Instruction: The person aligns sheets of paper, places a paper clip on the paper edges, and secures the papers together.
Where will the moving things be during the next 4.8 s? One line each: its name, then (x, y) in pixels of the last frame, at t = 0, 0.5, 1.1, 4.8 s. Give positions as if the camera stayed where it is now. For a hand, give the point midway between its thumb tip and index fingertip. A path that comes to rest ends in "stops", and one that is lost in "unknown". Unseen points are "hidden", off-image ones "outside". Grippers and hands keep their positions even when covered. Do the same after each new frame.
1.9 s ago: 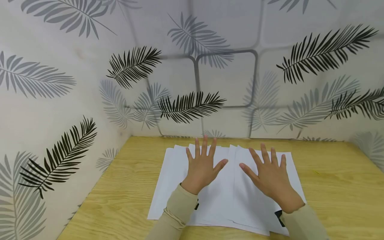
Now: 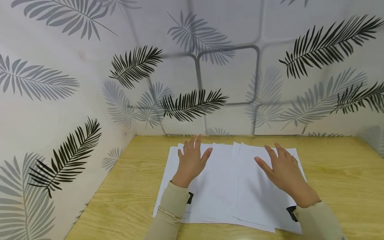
left hand: (206, 140) (199, 141) (189, 142) (176, 159)
right hand: (256, 149) (261, 149) (273, 155) (289, 170)

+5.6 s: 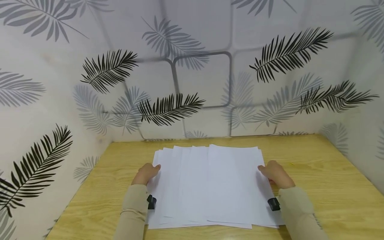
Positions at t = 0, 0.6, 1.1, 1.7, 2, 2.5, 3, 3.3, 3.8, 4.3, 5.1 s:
stack of white paper sheets: (211, 185) (212, 186) (214, 185) (216, 185) (216, 185) stops
left hand: (159, 164) (165, 163) (172, 163) (177, 164) (180, 164) (184, 163) (187, 163) (188, 163) (189, 162) stops
right hand: (259, 167) (256, 167) (253, 167) (251, 167) (249, 166) (245, 166) (243, 166) (241, 167) (240, 166) (241, 163) (242, 162)

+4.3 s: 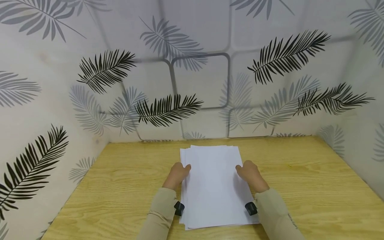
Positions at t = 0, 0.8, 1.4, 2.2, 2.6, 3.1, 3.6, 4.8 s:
stack of white paper sheets: (215, 186) (216, 187) (217, 187) (217, 187) (218, 186) (218, 179) (218, 175) (217, 144)
left hand: (187, 162) (187, 161) (186, 162) (188, 164) (192, 165) (193, 161) (191, 159) (189, 141)
right hand: (238, 165) (239, 163) (239, 164) (239, 163) (238, 165) (240, 167) (241, 165) (242, 139)

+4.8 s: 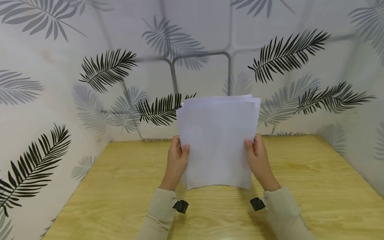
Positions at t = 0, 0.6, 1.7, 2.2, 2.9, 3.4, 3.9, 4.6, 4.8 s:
left hand: (189, 140) (191, 136) (193, 140) (194, 138) (187, 126) (188, 128) (190, 132) stops
right hand: (243, 137) (243, 137) (237, 141) (235, 141) (238, 127) (236, 129) (235, 134) stops

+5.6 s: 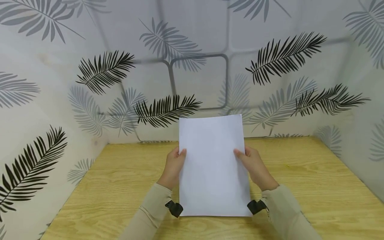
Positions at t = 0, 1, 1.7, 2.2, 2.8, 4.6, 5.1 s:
stack of white paper sheets: (213, 165) (218, 172) (219, 181) (219, 183) (218, 184) stops
right hand: (233, 147) (236, 154) (236, 159) (237, 162) (246, 161) (285, 162) (284, 162)

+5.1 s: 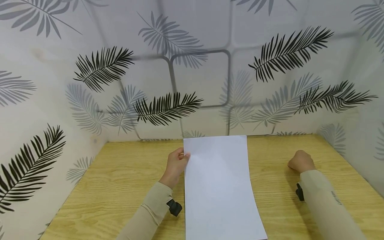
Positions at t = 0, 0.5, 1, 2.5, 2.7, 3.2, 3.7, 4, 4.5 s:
small yellow paper clip: hidden hidden hidden (245, 133) (243, 132) (230, 134) (219, 135) (213, 136) (209, 137)
left hand: (192, 150) (191, 149) (192, 148) (197, 148) (198, 148) (200, 148) stops

